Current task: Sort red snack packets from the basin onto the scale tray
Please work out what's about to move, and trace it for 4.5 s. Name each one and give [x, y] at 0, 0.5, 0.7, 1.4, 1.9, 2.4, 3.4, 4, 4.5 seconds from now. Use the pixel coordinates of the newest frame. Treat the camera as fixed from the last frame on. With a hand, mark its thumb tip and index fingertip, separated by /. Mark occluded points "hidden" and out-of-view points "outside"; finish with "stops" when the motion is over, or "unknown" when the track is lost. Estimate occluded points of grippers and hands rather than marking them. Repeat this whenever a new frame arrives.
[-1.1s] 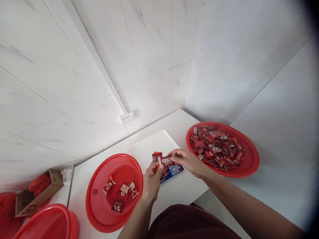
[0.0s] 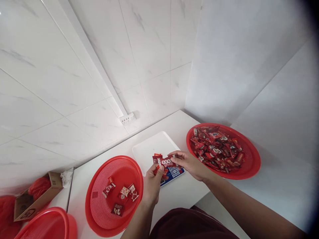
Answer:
square maroon snack packet: [158, 160] [158, 161] [158, 160] [154, 158] [150, 157] [157, 159] [152, 157] [149, 156] [155, 157]
bunch of small orange-red candies: [164, 173] [166, 174] [164, 176] [159, 173] [156, 171] [162, 177] [160, 171] hidden hidden
left hand: [162, 165]/[165, 167] [163, 165]/[167, 166] [164, 164]/[166, 165] [158, 161]/[162, 163] [153, 159]/[158, 162] [163, 165]/[165, 167] [158, 161]/[161, 162] [155, 159]/[158, 161] [161, 160]/[163, 161]
right hand: [171, 158]/[168, 157] [168, 165]/[167, 164] [167, 167]/[169, 168] [169, 162]/[168, 168] [172, 157]/[169, 164] [168, 163]/[166, 164] [168, 158]/[169, 162] [166, 161]/[164, 160] [165, 159]/[164, 159]

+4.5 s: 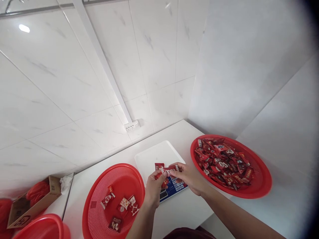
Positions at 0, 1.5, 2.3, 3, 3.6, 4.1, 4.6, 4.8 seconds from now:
dark red packet with white lettering: [169, 170] [167, 169] [182, 166] [163, 157] [164, 176] [167, 178] [174, 177] [167, 170]
square maroon snack packet: [159, 167] [158, 167] [161, 167] [156, 176] [137, 171] [145, 169] [151, 170] [153, 170]
bunch of small orange-red candies: hidden [162, 182] [165, 181] [161, 188] [141, 183] [148, 184] [171, 191] [166, 185]
small dark red snack packets: hidden hidden hidden hidden [167, 182] [171, 185] [176, 181] [178, 180]
left hand: [165, 171]/[167, 172] [162, 169]/[164, 171] [166, 172]/[165, 170] [160, 178]/[158, 176] [136, 173]/[139, 171] [144, 173]/[147, 172] [170, 176]/[173, 177] [166, 172]/[167, 173]
right hand: [170, 170]/[168, 170] [170, 164]/[171, 168] [181, 166]/[183, 167] [167, 157]/[169, 158] [160, 173]/[160, 174] [164, 174]/[164, 178] [170, 173]/[167, 175] [173, 166]/[168, 171]

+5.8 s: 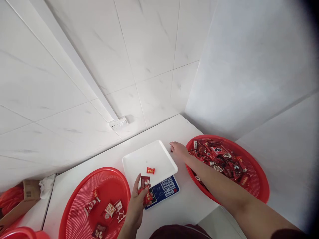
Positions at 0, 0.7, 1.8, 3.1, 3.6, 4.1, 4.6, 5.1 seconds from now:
dark red packet with white lettering: [174, 152] [175, 158] [175, 158] [172, 151] [164, 142] [144, 183] outside hidden
square maroon snack packet: [145, 183] [162, 188] [162, 188] [157, 168] stops
bunch of small orange-red candies: [148, 198] [152, 211] [144, 201] [135, 212] [132, 219] [120, 230] [155, 207] [141, 190]
small dark red snack packets: hidden hidden [167, 204] hidden hidden hidden [162, 218] [166, 188]
left hand: [149, 186]/[140, 176] [153, 199]/[152, 194] [144, 206]/[140, 185] [136, 203]/[134, 197] [131, 209]/[130, 203] [119, 222]/[119, 209] [157, 207]/[155, 198] [144, 189]/[142, 187]
right hand: [171, 148]/[169, 147] [164, 187]/[163, 188] [162, 190]/[162, 190] [171, 150]/[171, 148] [166, 149]/[165, 144] unknown

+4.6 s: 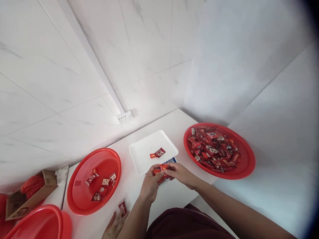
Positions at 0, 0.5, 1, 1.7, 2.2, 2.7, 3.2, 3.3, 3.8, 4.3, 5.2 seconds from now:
bunch of small orange-red candies: [160, 171] [148, 166] [170, 164] [162, 173] [161, 172] [160, 174] [160, 177] [162, 177] [176, 173] [172, 176] hidden
dark red packet with white lettering: hidden hidden hidden hidden hidden hidden hidden hidden [181, 157] [177, 162] [176, 162]
bunch of red snack packets: hidden hidden hidden hidden hidden hidden hidden [219, 153] [197, 167] [188, 172] [189, 175]
small dark red snack packets: [167, 177] [169, 163] [177, 167] hidden hidden hidden hidden hidden hidden hidden hidden
left hand: [163, 170]/[161, 166] [151, 164]/[149, 163] [173, 162]/[172, 163] [164, 168]/[162, 167] [162, 167]/[161, 166] [161, 168]/[160, 167] [161, 171]/[160, 169] [164, 170]/[161, 166] [181, 159]/[182, 163] [176, 163]/[176, 168] [169, 160]/[168, 171]
right hand: [164, 169]/[162, 171] [166, 159]/[166, 161] [173, 167]/[171, 164] [208, 154]/[206, 146] [221, 140]/[220, 137] [220, 147]/[220, 147] [212, 155]/[213, 155] [214, 152]/[214, 154] [187, 158]/[188, 160] [178, 165]/[178, 167] [179, 162]/[180, 166]

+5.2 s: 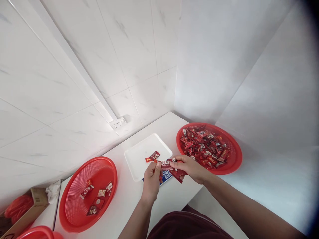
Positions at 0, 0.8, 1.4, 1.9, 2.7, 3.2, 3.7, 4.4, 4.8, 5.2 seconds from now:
dark red packet with white lettering: hidden hidden hidden [111, 218] [120, 212] [123, 210] [142, 186] hidden hidden hidden
bunch of small orange-red candies: hidden [159, 180] [158, 179] [155, 179] [129, 184] [135, 187] [142, 191] [162, 178] [157, 176] [151, 178]
dark red packet with white lettering: [167, 163] [166, 167] [164, 166] [163, 165] [163, 162] [163, 163] [163, 162] [161, 162] [170, 143] [168, 138]
bunch of red snack packets: [179, 174] [179, 172] [176, 177] [175, 176] [174, 171] [174, 173] [174, 173] [174, 174] [180, 151] [179, 153]
left hand: [160, 162]/[161, 173] [157, 161]/[163, 170] [161, 165]/[166, 167] [157, 163]/[160, 170] [134, 180]/[134, 179] [123, 212]/[123, 208] [144, 175]/[144, 177] [162, 162]/[161, 163] [156, 163]/[157, 163] [151, 166]/[150, 167]
right hand: [169, 163]/[171, 167] [170, 170]/[165, 169] [167, 168]/[168, 171] [165, 164]/[167, 169] [166, 160]/[169, 165] [165, 161]/[168, 167] [166, 161]/[167, 166] [165, 168]/[166, 171] [173, 144]/[174, 148] [170, 137]/[171, 138]

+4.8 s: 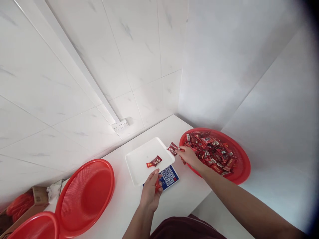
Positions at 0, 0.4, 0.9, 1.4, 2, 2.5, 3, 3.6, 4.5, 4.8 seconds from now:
bunch of small orange-red candies: [158, 184] [151, 185] [155, 178] [157, 177] [159, 181] [152, 184] [149, 183] [153, 179] [146, 177] [138, 167]
dark red packet with white lettering: [173, 149] [171, 143] [177, 139] stops
bunch of red snack packets: [183, 158] [182, 160] [180, 163] [174, 189] [175, 194] [170, 179] [158, 172] [161, 169] [157, 168] [166, 170]
left hand: [158, 170]/[158, 169] [152, 173]/[151, 173] [155, 173]/[153, 168] [161, 178]/[158, 169] [161, 183]/[161, 176] [151, 179]/[150, 176] [151, 173]/[148, 173] [157, 172]/[155, 172] [151, 172]/[149, 171] [143, 165]/[142, 164]
right hand: [175, 150]/[177, 155] [172, 142]/[174, 143] [171, 154]/[172, 156] [163, 181]/[162, 182] [163, 185]/[163, 186] [165, 166]/[165, 169] [156, 163]/[155, 160] [156, 166]/[155, 162] [152, 169]/[154, 167] [158, 164]/[160, 163]

